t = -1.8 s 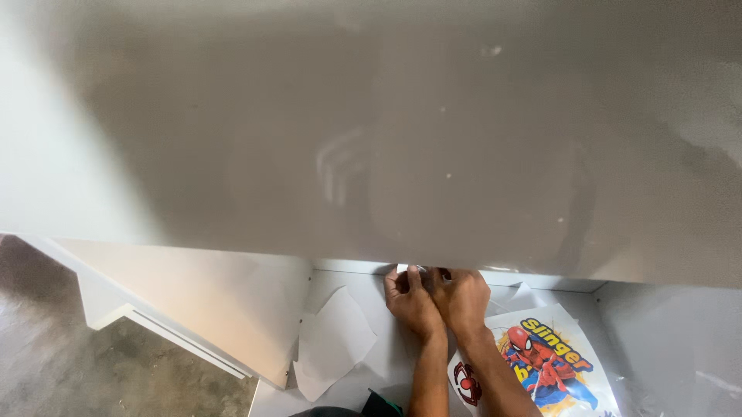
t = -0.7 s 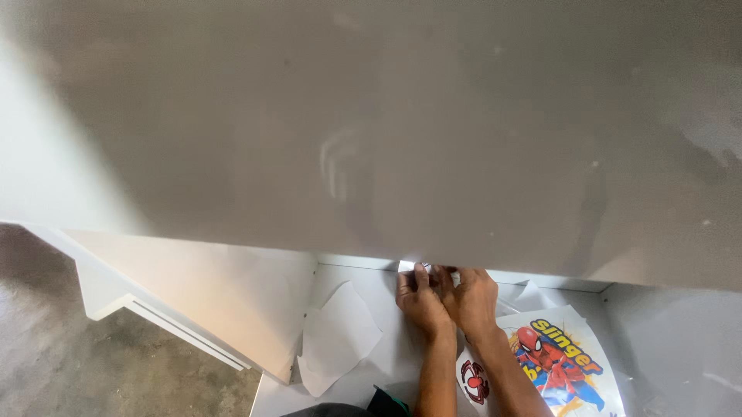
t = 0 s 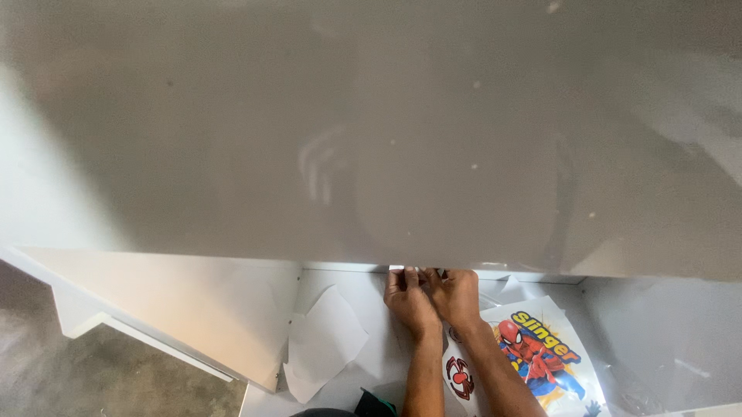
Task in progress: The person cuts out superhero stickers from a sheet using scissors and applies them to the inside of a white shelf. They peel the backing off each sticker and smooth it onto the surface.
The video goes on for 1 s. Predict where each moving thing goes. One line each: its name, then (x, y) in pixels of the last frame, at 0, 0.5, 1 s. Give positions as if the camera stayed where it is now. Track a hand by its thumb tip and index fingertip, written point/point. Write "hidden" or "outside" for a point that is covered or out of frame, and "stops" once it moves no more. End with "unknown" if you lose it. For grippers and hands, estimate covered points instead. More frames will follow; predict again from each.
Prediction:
small blue round logo sticker: (401, 269) (397, 271) (414, 257)
right hand: (427, 270)/(435, 285) (428, 267)/(432, 284) (475, 304)/(473, 293)

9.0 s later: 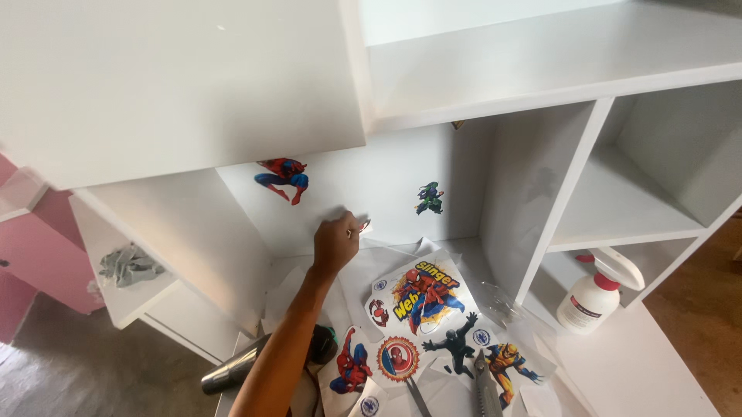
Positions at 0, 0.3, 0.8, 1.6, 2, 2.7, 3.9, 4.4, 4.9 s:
small red Spider-Man cutout sticker: (363, 225) (371, 266) (395, 380) (385, 316) (386, 283) stops
black and silver utility knife: (487, 389) (487, 389) (487, 389) (487, 389) (503, 395) (438, 330) (426, 338) stops
left hand: (356, 230)/(354, 229) (361, 265)/(364, 261) (382, 374)/(390, 362) (376, 308)/(381, 312) (377, 280)/(387, 291) (370, 279)/(376, 284) (385, 283)/(388, 282) stops

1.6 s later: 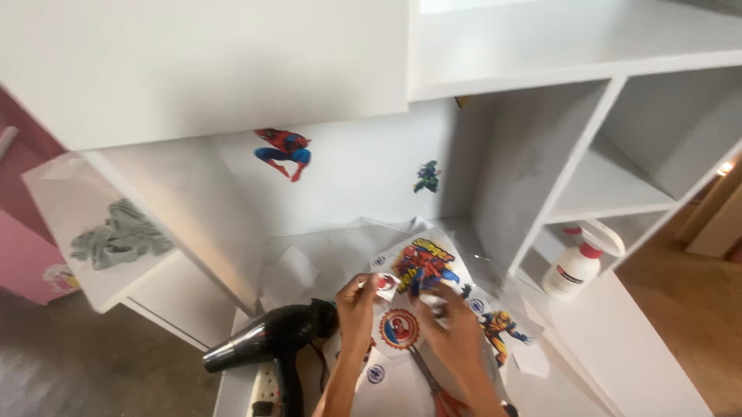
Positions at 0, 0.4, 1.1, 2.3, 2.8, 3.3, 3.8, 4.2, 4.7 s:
small red Spider-Man cutout sticker: (385, 285) (386, 255) (376, 256) stops
black and silver utility knife: (493, 371) (486, 358) (435, 295) (423, 302) stops
left hand: (377, 277)/(380, 282) (378, 252)/(386, 262) (369, 252)/(374, 257) (383, 256)/(385, 256) stops
right hand: (423, 306)/(429, 293) (486, 376)/(496, 335) (431, 274)/(420, 268) (413, 276)/(399, 257) stops

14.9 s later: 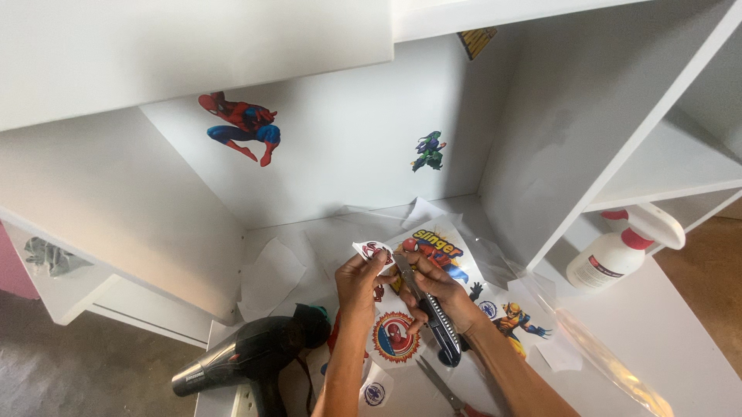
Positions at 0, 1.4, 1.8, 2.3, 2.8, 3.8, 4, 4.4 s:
small red Spider-Man cutout sticker: (373, 254) (401, 278) (399, 288) (386, 277) (379, 273) (376, 282) stops
black and silver utility knife: (432, 308) (442, 299) (440, 304) (448, 310) (449, 314) (447, 318) stops
left hand: (384, 254)/(383, 250) (405, 278)/(404, 275) (412, 292)/(415, 274) (395, 280)/(393, 267) (388, 276)/(387, 267) (390, 282)/(388, 275) stops
right hand: (415, 275)/(397, 257) (413, 277)/(413, 279) (412, 282)/(412, 284) (425, 272)/(404, 265) (424, 282)/(398, 270) (421, 290)/(396, 278) (420, 290)/(397, 279) (415, 292)/(394, 285)

